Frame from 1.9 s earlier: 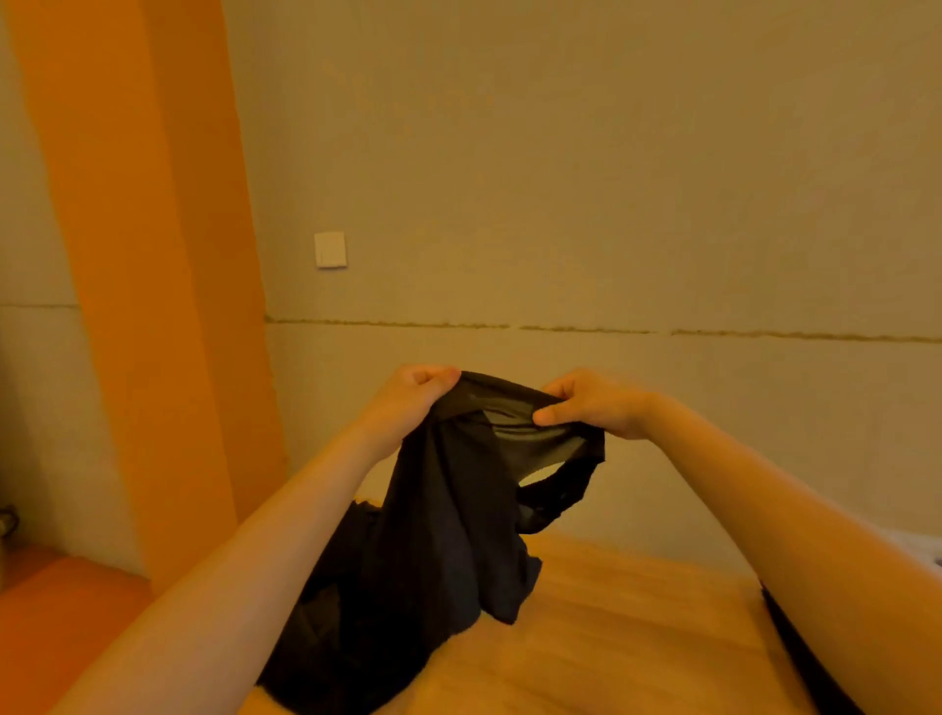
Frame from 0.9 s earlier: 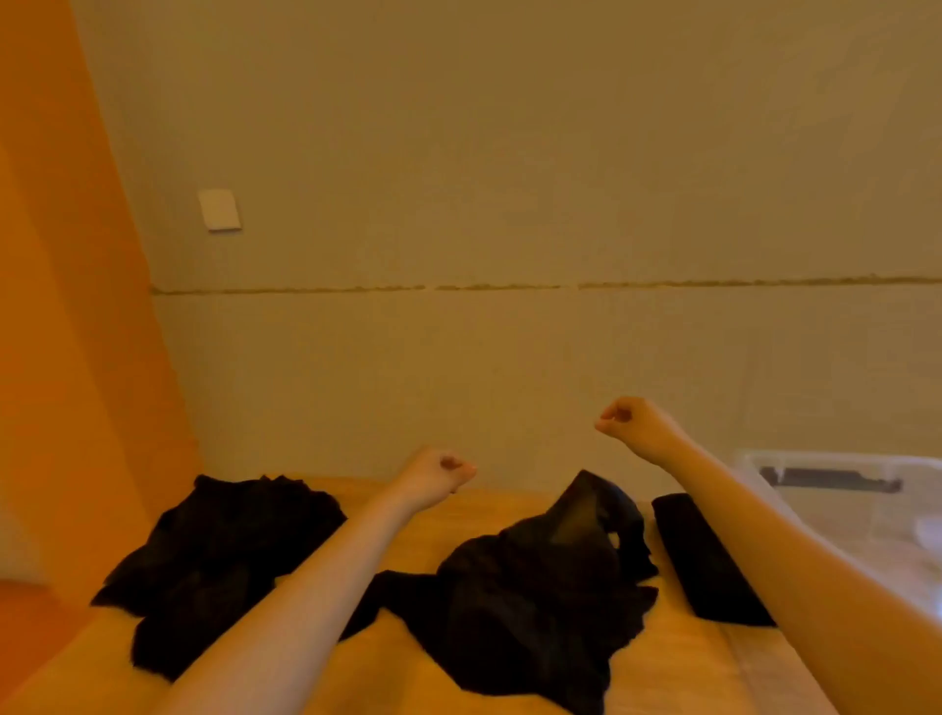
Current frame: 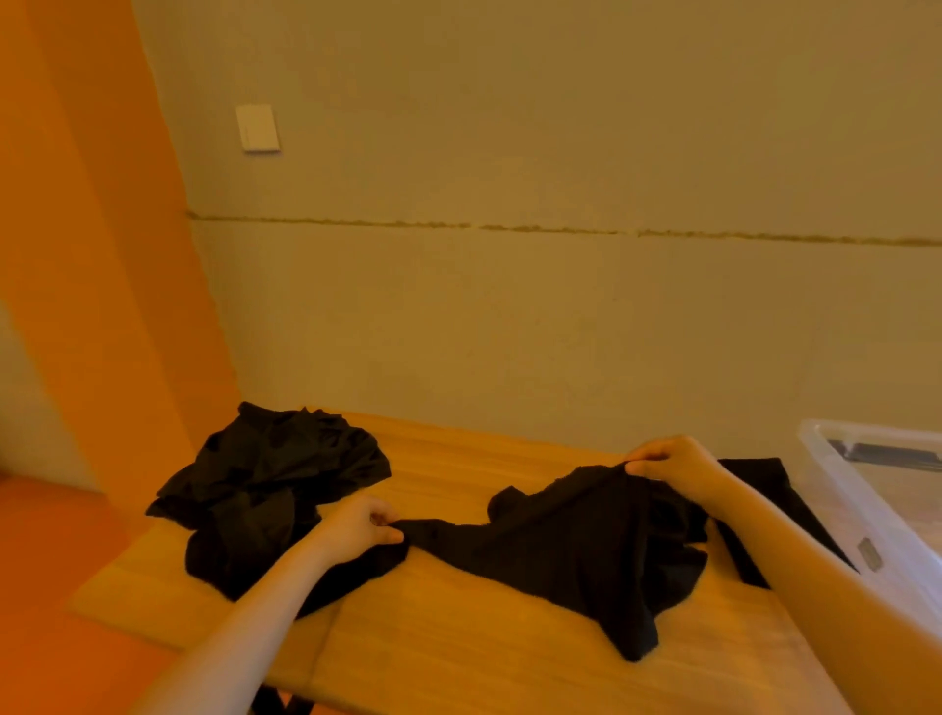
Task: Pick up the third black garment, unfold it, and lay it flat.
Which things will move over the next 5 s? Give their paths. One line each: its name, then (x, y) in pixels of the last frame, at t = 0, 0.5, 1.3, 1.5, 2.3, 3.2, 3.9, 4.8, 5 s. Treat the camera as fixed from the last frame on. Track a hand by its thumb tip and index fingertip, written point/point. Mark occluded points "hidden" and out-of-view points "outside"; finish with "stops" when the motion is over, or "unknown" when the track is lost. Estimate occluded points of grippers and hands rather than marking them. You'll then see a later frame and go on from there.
black sleeveless top: (581, 543) (614, 544) (627, 545) (624, 544) (635, 433) (641, 416) (617, 352) (618, 301) (620, 308)
left hand: (405, 532)/(406, 531) (465, 481)/(454, 472) (546, 503)/(546, 505) (534, 468)/(540, 483) (607, 206)/(617, 218) (633, 266)/(643, 280) (432, 118)/(438, 143) outside/(376, 16) (367, 18)/(379, 40)
right hand: (626, 468)/(619, 471) (600, 490)/(594, 470) (622, 492)/(609, 497) (635, 494)/(620, 503) (667, 295)/(650, 282) (723, 161)/(717, 190) (902, 51)/(885, 75) outside outside

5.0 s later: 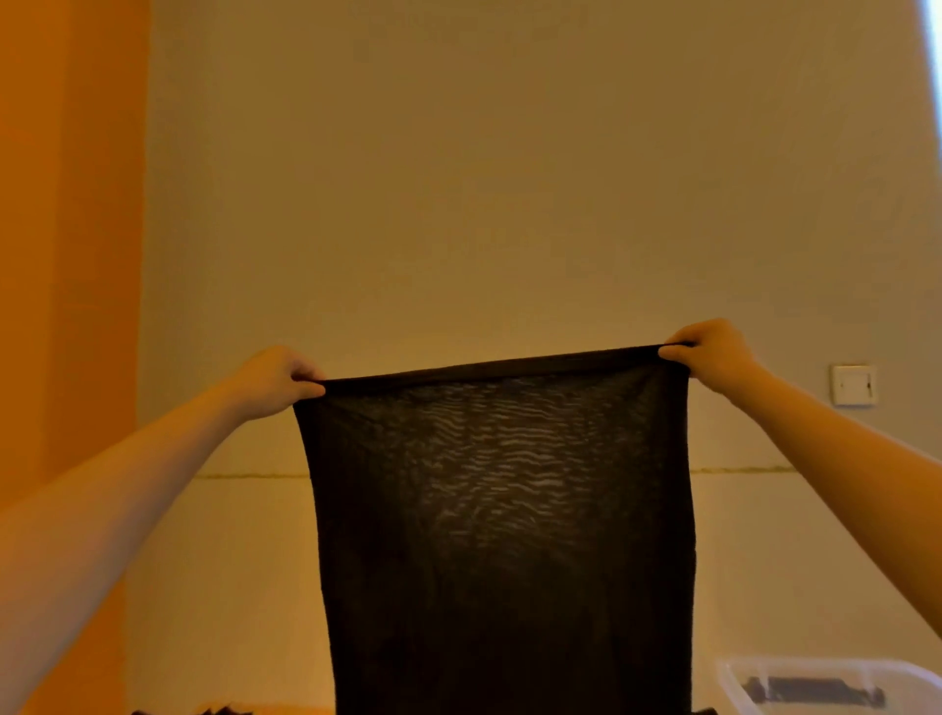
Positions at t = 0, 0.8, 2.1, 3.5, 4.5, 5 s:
black sleeveless top: (503, 587) (486, 562) (490, 482) outside outside outside
left hand: (322, 388)/(329, 398) (298, 355)/(300, 366) (360, 348)/(366, 352) outside outside outside
right hand: (660, 349)/(658, 355) (656, 341)/(649, 340) (633, 348)/(629, 343) outside outside outside

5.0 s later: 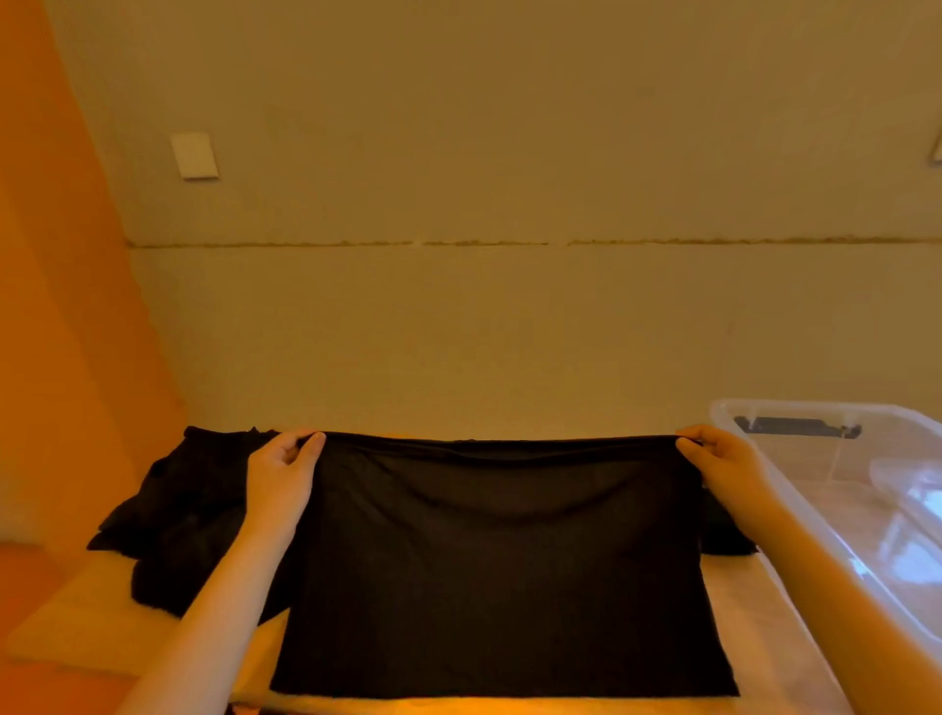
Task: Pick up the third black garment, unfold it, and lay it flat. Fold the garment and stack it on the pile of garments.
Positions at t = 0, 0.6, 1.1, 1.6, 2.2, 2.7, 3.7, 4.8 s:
black sleeveless top: (500, 568) (500, 572) (500, 572) (500, 572) (500, 572) (496, 571) (504, 599) (500, 586)
left hand: (317, 432)/(325, 426) (444, 467)/(434, 438) (419, 539)/(401, 501) (376, 554)/(360, 511) (358, 597)/(332, 556) (290, 653)/(280, 678) (377, 474)/(369, 473) (422, 498)/(409, 467)
right hand: (679, 439)/(665, 450) (551, 451)/(554, 428) (580, 552)/(583, 511) (625, 623)/(619, 554) (685, 640)/(704, 610) (703, 652)/(708, 674) (602, 477)/(610, 476) (544, 497)/(555, 468)

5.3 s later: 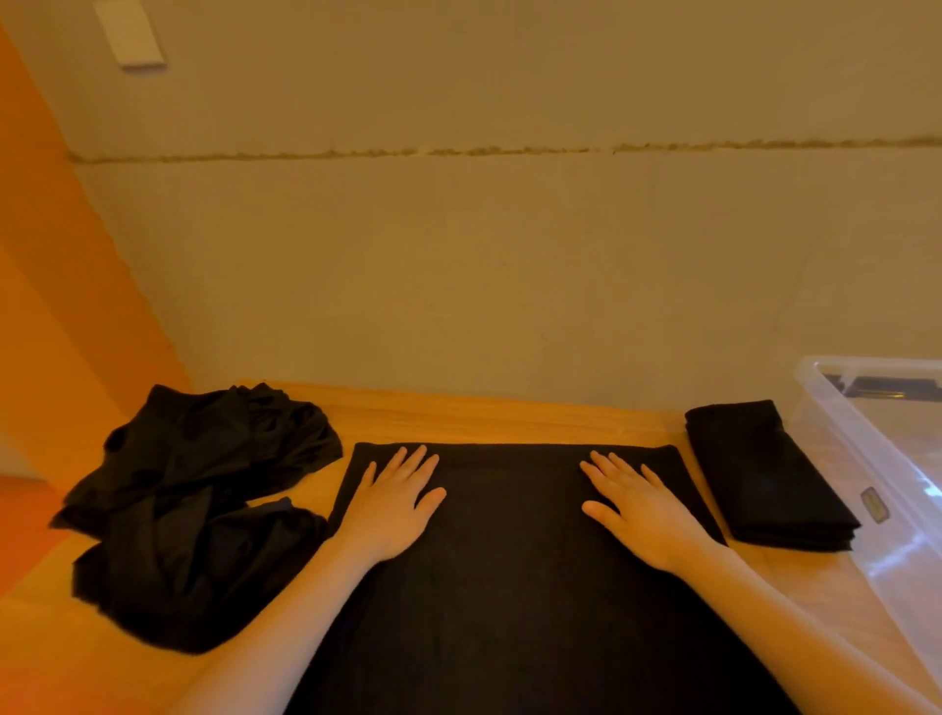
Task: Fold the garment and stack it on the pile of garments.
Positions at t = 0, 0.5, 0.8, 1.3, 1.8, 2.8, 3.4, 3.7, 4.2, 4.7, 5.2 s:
black sleeveless top: (523, 575) (523, 575) (523, 575) (523, 575) (529, 577) (528, 421) (564, 467) (560, 526) (543, 562) (522, 539) (522, 539)
left hand: (443, 486)/(436, 447) (499, 650)/(487, 573) (378, 685)/(365, 628) outside outside (201, 264)/(208, 299) (142, 195)/(175, 192) outside (301, 343)/(314, 344) (390, 378)/(383, 370) (395, 544)/(376, 495)
right hand: (583, 499)/(583, 455) outside/(531, 603) (682, 701)/(682, 608) outside outside (924, 264)/(899, 268) outside outside (778, 356)/(779, 369) (658, 378)/(655, 370) (670, 546)/(666, 493)

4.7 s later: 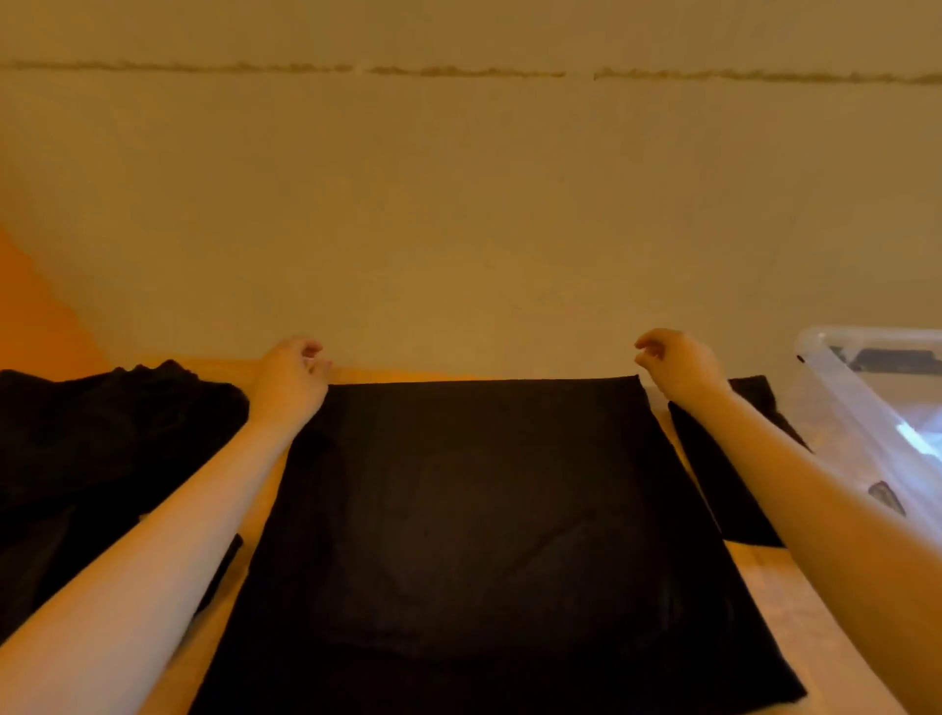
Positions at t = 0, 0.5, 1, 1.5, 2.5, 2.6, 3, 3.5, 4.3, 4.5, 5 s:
black sleeveless top: (493, 538) (493, 538) (493, 538) (493, 538) (493, 538) (493, 538) (486, 552) (494, 576) (490, 590) stops
left hand: (326, 354)/(318, 344) (328, 567)/(305, 504) (326, 666)/(294, 580) (360, 680)/(339, 588) (317, 685)/(295, 645) (321, 679)/(290, 626) (325, 666)/(312, 652) (322, 654)/(319, 673) (374, 601)/(349, 532) (368, 513)/(339, 464) (374, 528)/(344, 466)
right hand: (641, 351)/(637, 341) (656, 551)/(651, 487) outside/(664, 582) outside/(673, 610) (682, 658)/(686, 624) (681, 645)/(693, 587) (684, 635)/(685, 599) (700, 636)/(709, 648) outside/(649, 575) (630, 572)/(627, 495) (596, 525)/(611, 461)

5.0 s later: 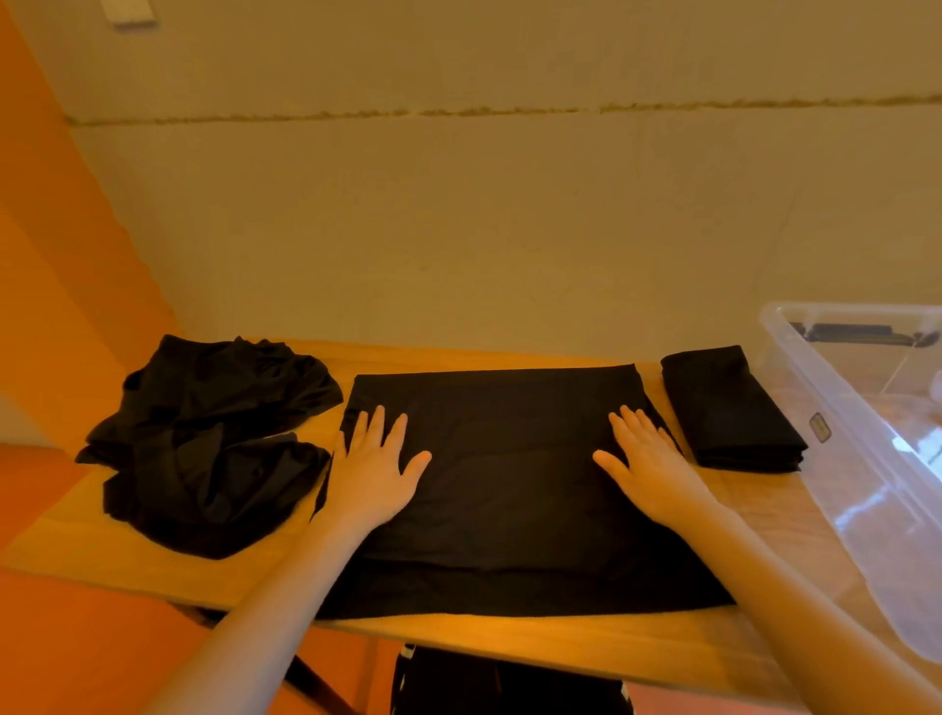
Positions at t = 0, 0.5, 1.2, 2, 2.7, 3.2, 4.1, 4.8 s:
black sleeveless top: (508, 486) (516, 515) (524, 530) (522, 527) (517, 478) stops
left hand: (425, 448)/(401, 407) (466, 674)/(452, 578) outside/(559, 651) (517, 539)/(514, 504) (454, 427)/(443, 389) (412, 670)/(403, 552) (350, 422)/(366, 430) (360, 410)/(364, 410)
right hand: (593, 449)/(607, 407) outside/(612, 552) (623, 669)/(608, 621) (610, 612)/(589, 529) (570, 442)/(566, 394) (639, 702)/(615, 544) (661, 422)/(676, 437) (652, 399)/(658, 405)

